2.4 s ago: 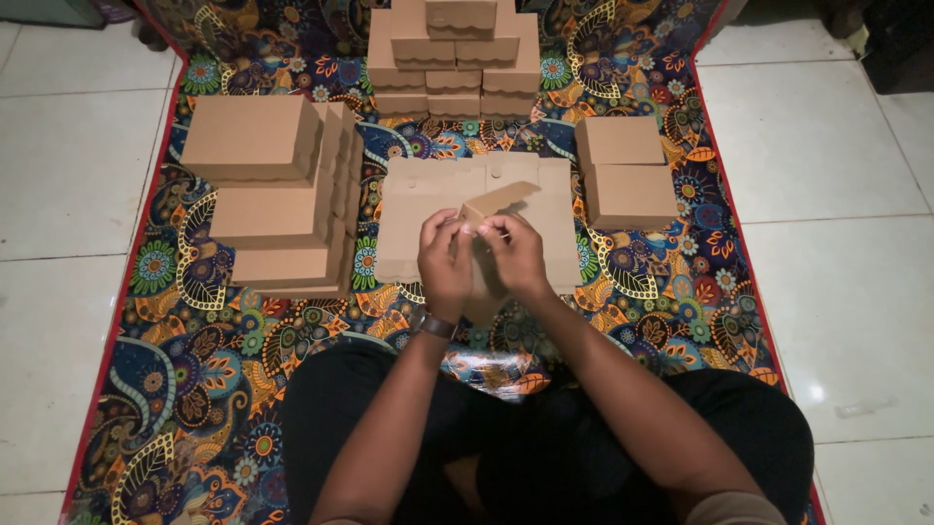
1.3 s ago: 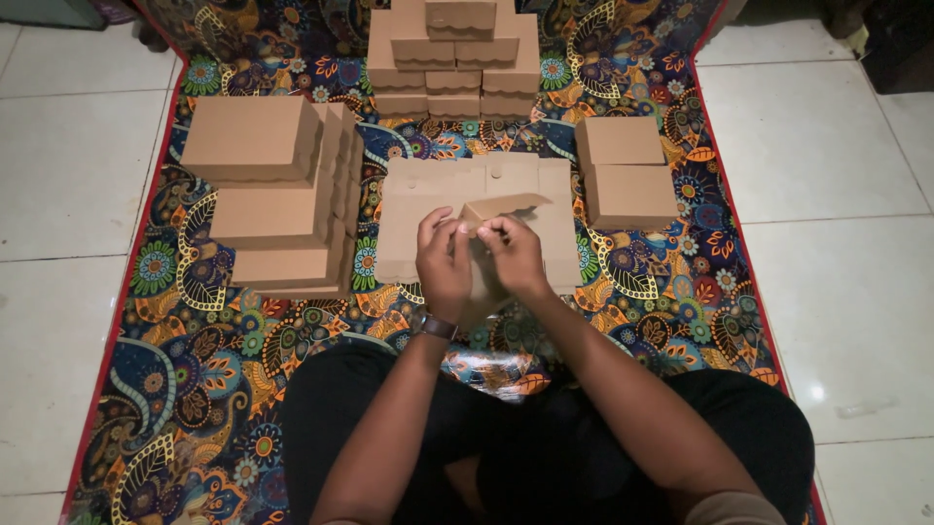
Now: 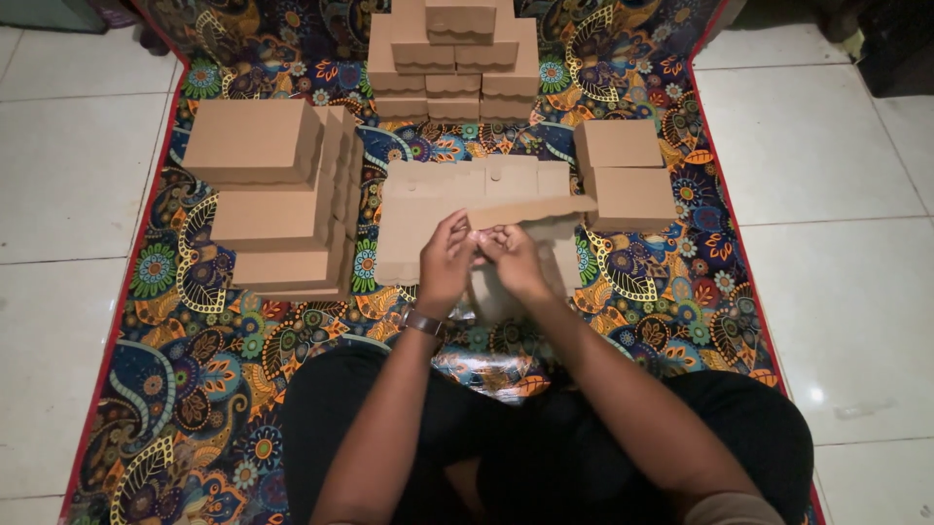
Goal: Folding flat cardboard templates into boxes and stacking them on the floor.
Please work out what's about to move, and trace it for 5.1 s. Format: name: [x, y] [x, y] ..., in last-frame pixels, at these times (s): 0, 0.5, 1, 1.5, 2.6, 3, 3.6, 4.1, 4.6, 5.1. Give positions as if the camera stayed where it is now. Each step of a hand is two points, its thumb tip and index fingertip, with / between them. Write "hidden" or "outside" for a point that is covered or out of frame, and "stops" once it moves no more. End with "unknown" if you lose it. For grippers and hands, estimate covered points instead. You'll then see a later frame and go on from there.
brown cardboard box with scalloped lid: [522, 255] [468, 261] [491, 257] [455, 244] [434, 238] [435, 237] [434, 233] [436, 236] [433, 236] [442, 233]
left hand: [474, 233]/[463, 208] [414, 232]/[408, 205] [448, 238]/[438, 245] [461, 227]/[445, 226] [469, 242]/[467, 230] [469, 242]/[464, 231] [471, 240]/[467, 231] [469, 241]/[466, 233] [470, 241]/[470, 231] [481, 246]/[473, 221]
right hand: [482, 238]/[483, 231] [500, 233]/[517, 226] [518, 219]/[518, 218] [497, 233]/[495, 228] [480, 238]/[483, 233] [480, 237]/[481, 232] [479, 235]/[482, 231] [480, 236]/[480, 231] [477, 241]/[476, 235] [484, 232]/[486, 230]

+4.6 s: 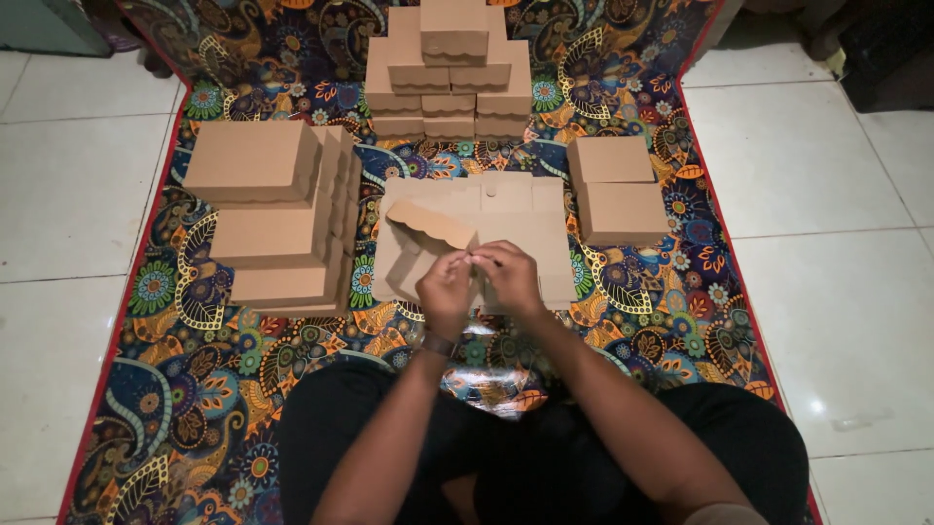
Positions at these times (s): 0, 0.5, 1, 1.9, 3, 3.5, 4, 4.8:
brown cardboard box with scalloped lid: [429, 255] [438, 251] [437, 252] [430, 285] [472, 269] [467, 278] [466, 284] [467, 266]
left hand: [466, 259]/[465, 250] [477, 265]/[468, 239] [488, 267]/[478, 248] [469, 258]/[467, 252] [432, 272]/[416, 235] [417, 268]/[425, 248] [417, 294]/[431, 262] [442, 268]/[436, 245]
right hand: [473, 259]/[472, 253] [479, 251]/[482, 249] [477, 253]/[481, 252] [468, 270]/[476, 250] [509, 259]/[518, 218] [521, 267]/[507, 244] [512, 290]/[502, 272] [485, 298]/[483, 249]

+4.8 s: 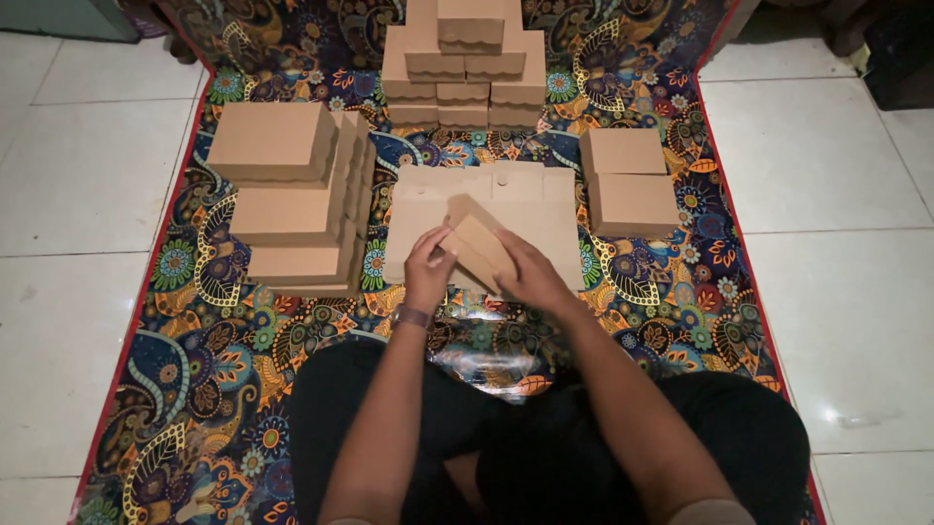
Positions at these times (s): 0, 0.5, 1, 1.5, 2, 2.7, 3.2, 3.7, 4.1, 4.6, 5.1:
brown cardboard box with scalloped lid: [480, 249] [461, 253] [505, 220] [659, 265] [652, 259] stops
flat cardboard box template: [485, 225] [485, 225] [485, 225] [485, 225] [485, 225] [485, 225] [486, 235] [482, 227] [483, 175] [520, 252] [497, 235]
left hand: [455, 251]/[450, 228] [437, 240]/[425, 230] [474, 237]/[447, 215] [485, 270]/[478, 257] [489, 297]/[480, 263] [480, 294]/[483, 270] [480, 292]/[472, 281] [458, 267]/[462, 254] [483, 254]/[467, 238] [474, 275]/[459, 261] [455, 263]/[460, 269]
right hand: [497, 282]/[496, 234] [474, 286]/[478, 253] [551, 217]/[561, 194] [705, 269]/[706, 261] [681, 270]/[698, 259] [667, 263]/[689, 258] [564, 285]/[553, 264] [530, 277]/[527, 278] [540, 205]/[543, 203] [501, 268]/[500, 263] [572, 242]/[564, 253]

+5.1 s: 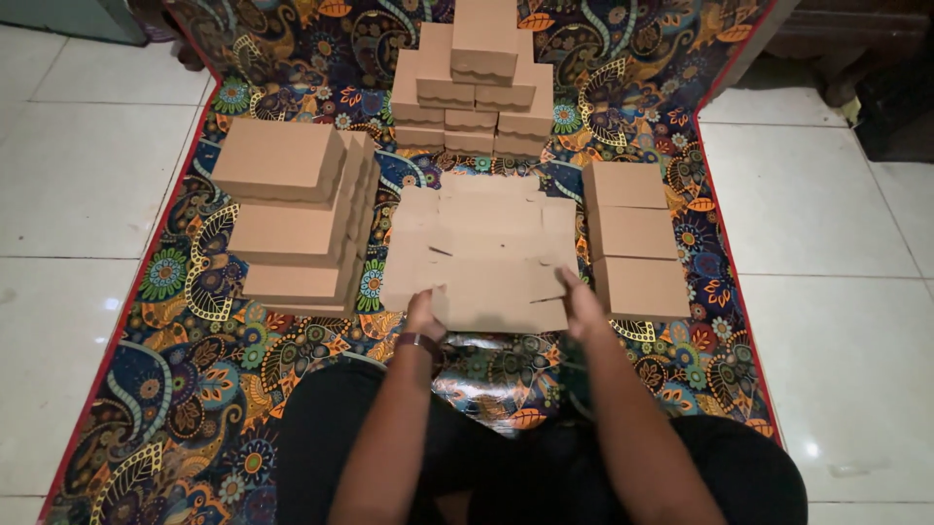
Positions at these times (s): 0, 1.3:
left hand: [451, 281]/[455, 286] [434, 266]/[437, 269]
right hand: [567, 266]/[558, 276] [543, 259]/[541, 268]

